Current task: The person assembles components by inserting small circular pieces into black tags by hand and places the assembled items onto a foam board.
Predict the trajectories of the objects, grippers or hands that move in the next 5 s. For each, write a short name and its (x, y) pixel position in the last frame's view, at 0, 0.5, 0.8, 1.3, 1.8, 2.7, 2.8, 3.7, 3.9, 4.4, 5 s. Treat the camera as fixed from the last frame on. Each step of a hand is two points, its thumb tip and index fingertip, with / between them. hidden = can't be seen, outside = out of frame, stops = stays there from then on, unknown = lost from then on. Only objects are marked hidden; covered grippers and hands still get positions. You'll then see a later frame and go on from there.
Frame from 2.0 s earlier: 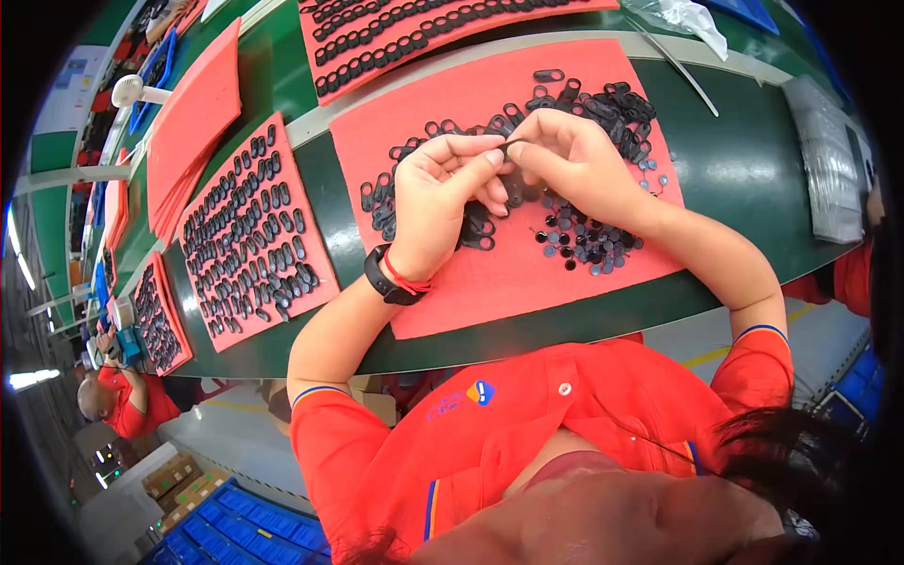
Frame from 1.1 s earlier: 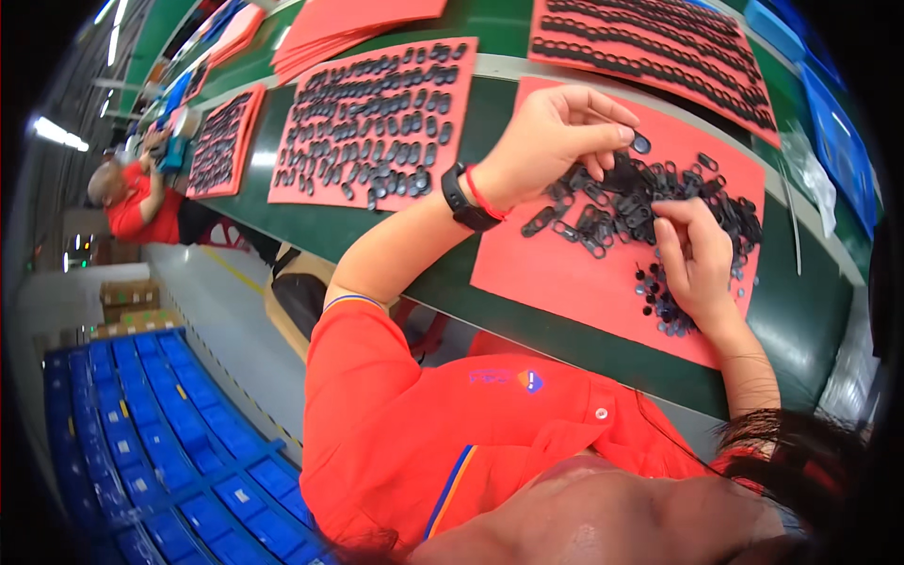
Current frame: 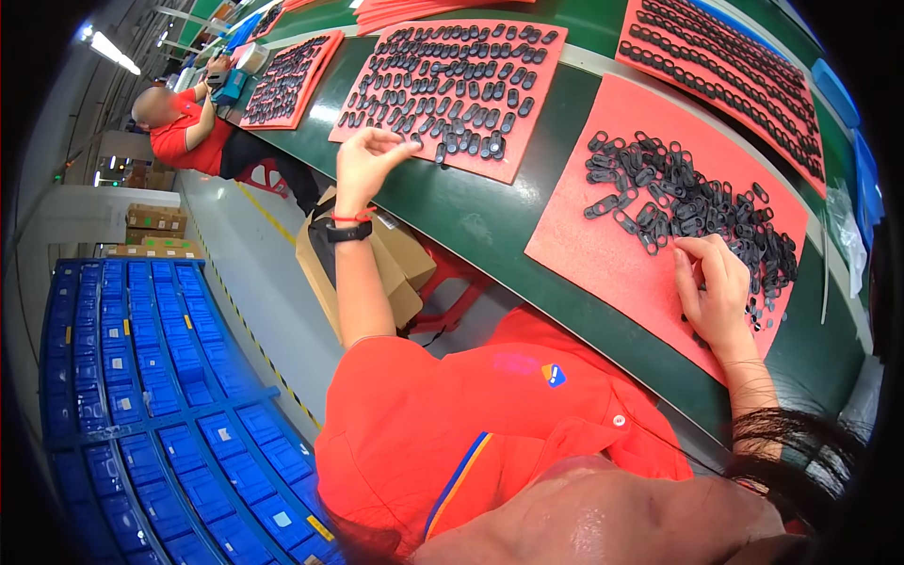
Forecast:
black oval plastic tag: (415, 141) (440, 149) stops
black oval plastic tag: hidden hidden hidden (595, 210) (699, 200) (684, 187) (685, 189) (691, 204) (690, 208) (688, 215) (685, 222)
small dark round disc: hidden hidden hidden hidden (680, 276) (708, 231) (711, 225) (705, 208) (697, 207) (691, 209) (688, 215)
left hand: (409, 144)/(397, 139) (439, 166)/(433, 140) (436, 145)/(425, 126) (604, 206)/(608, 179) (699, 216)/(705, 199) (681, 177)/(684, 172) (682, 178)/(686, 172) (680, 196)/(684, 193) (680, 203)/(685, 199) (683, 213)/(689, 207) (677, 219)/(684, 213)
right hand: (684, 249)/(685, 243) (685, 247)/(685, 241) (684, 250)/(685, 243) (708, 244)/(709, 237) (680, 284)/(695, 276) (710, 256)/(719, 248) (721, 236)/(724, 223) (714, 218)/(714, 207) (708, 217)/(708, 214) (702, 220)/(705, 221) (699, 223)/(707, 227)

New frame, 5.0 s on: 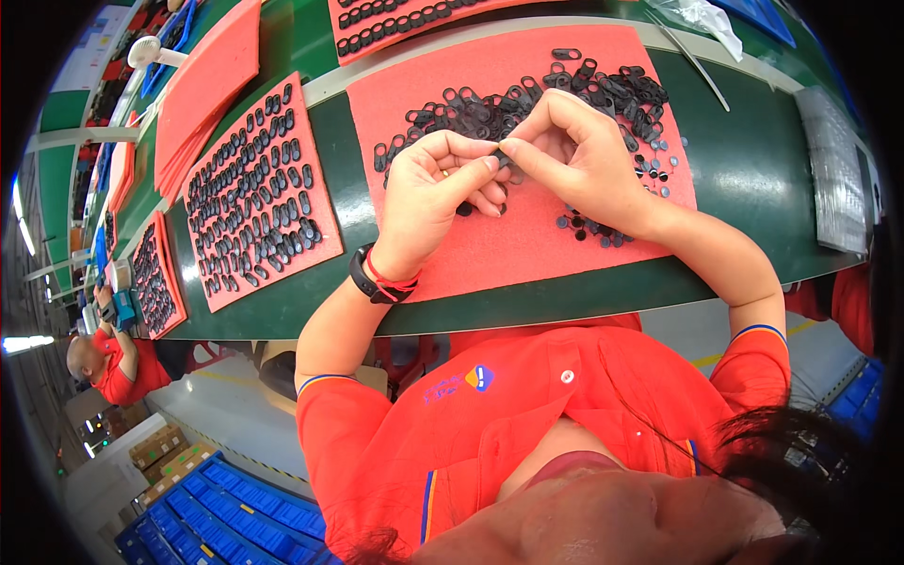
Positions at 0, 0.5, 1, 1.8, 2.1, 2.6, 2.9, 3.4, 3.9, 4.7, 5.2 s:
left hand: (493, 161)/(497, 148) (490, 159)/(494, 149) (495, 167)/(505, 154) (497, 172)/(503, 163) (497, 173)/(503, 167) (495, 166)/(502, 156) unknown
right hand: (518, 145)/(529, 141) (516, 155)/(518, 155) (518, 162)/(525, 166) (516, 170)/(528, 173) (516, 171)/(528, 174) (514, 164)/(523, 170) (515, 167)/(525, 170) stops

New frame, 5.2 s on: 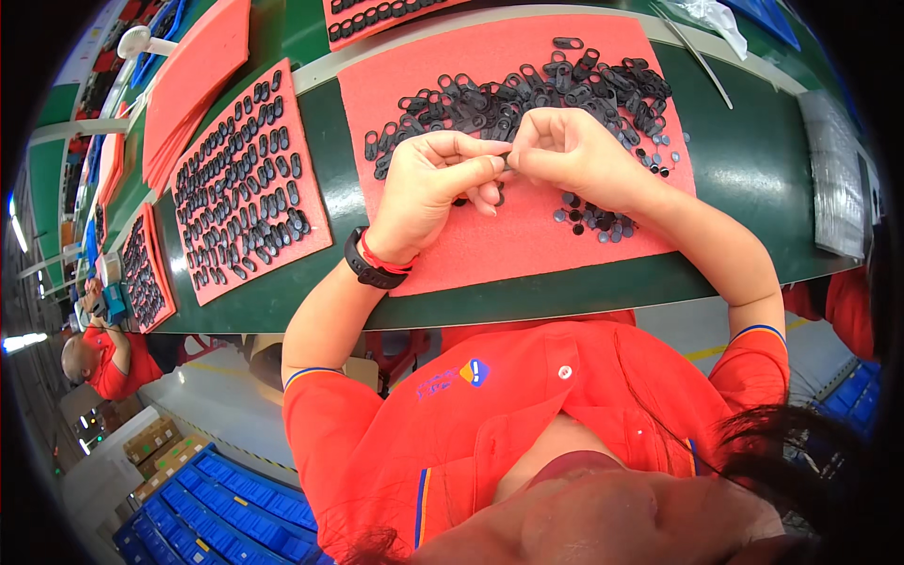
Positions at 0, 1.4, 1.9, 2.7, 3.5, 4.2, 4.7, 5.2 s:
black oval plastic tag: (506, 160) (508, 164) (509, 160) (509, 166) (506, 160) (505, 154) (504, 161) (524, 153)
right hand: (518, 160)/(526, 163) (515, 164)/(531, 165) (517, 158)/(530, 159) (517, 166)/(528, 166) (515, 155)/(525, 158) (516, 141)/(528, 160) (512, 155)/(522, 165) (522, 157)/(534, 162)

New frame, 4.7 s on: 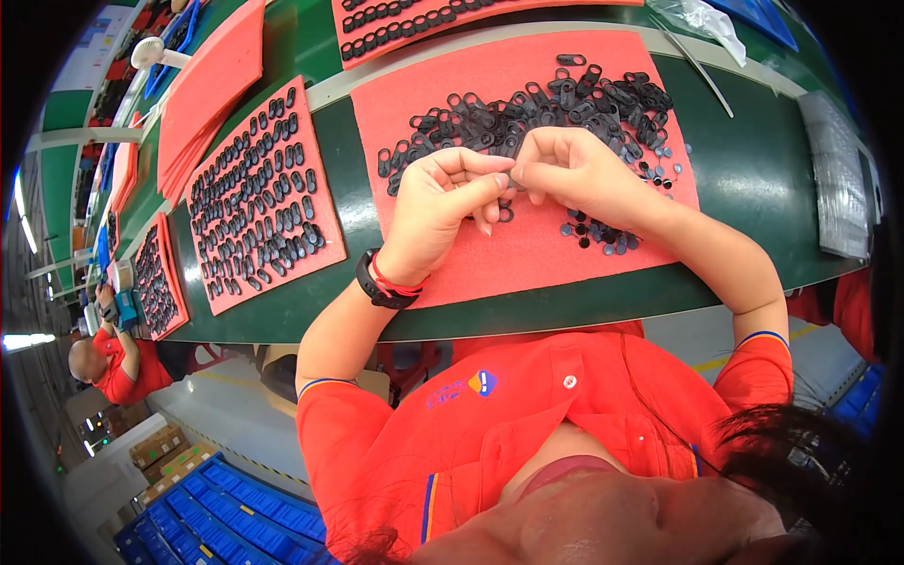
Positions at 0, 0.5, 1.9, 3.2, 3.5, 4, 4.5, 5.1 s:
black oval plastic tag: (511, 178) (530, 170) (216, 298) hidden hidden hidden hidden hidden
black oval plastic tag: hidden hidden hidden (486, 145) (408, 107) (480, 140) (491, 158) (492, 160)
left hand: (502, 176)/(506, 165) (516, 173)/(519, 170) (212, 289)/(211, 292) (487, 156)/(473, 149) (411, 111)/(415, 101) (465, 149)/(470, 137) (478, 161)/(492, 145) (479, 162)/(495, 147)
right hand: (519, 172)/(528, 181) (528, 174)/(541, 178) (531, 218)/(532, 214) (575, 227)/(575, 209) (581, 231)/(577, 215) (516, 142)/(510, 129) (511, 154)/(514, 148) (514, 153)/(518, 149)

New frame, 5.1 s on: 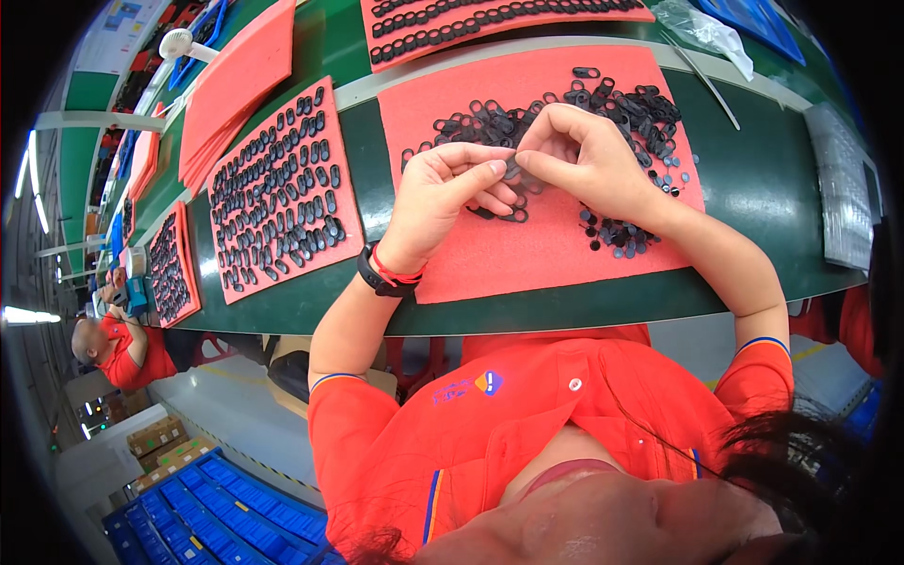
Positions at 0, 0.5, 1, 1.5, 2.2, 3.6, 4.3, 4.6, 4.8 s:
black oval plastic tag: (510, 164) (517, 163) (530, 164) (533, 153) (533, 155) (533, 155) (530, 164) (520, 167) (518, 169)
left hand: (498, 164)/(514, 151) (508, 167)/(516, 159) (520, 169)/(528, 163) (520, 159)/(526, 153) (523, 160)/(527, 156) (523, 160)/(529, 158) (516, 168)/(522, 162) stops
right hand: (531, 157)/(534, 155) (527, 155)/(536, 153) (537, 157)/(537, 146) (545, 149)/(543, 136) (546, 152)/(546, 148) (545, 151)/(548, 148) (536, 163)/(539, 158) stops

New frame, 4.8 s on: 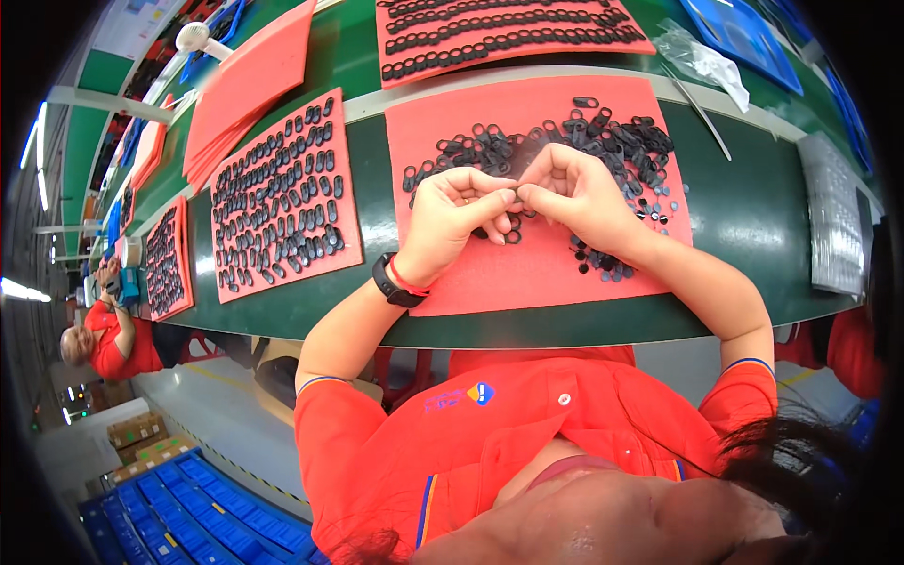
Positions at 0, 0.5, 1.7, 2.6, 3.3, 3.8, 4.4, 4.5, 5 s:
black oval plastic tag: (516, 192) (514, 195) (512, 194) (515, 195) (500, 190) (220, 277) (252, 249) (272, 231) (261, 229)
left hand: (508, 193)/(514, 185) (504, 195)/(506, 191) (504, 192)/(507, 186) (499, 191)/(505, 190) (482, 189)/(483, 184) (219, 272)/(215, 268) (253, 248)/(249, 244) (264, 233)/(262, 229) (256, 227)/(253, 227)
right hand: (524, 189)/(530, 184) (523, 193)/(527, 189) (524, 192)/(527, 189) (524, 186)/(524, 189) (527, 198)/(533, 195) (526, 209)/(532, 209) (526, 214)/(531, 212) (526, 213)/(531, 210) (523, 220)/(528, 217)

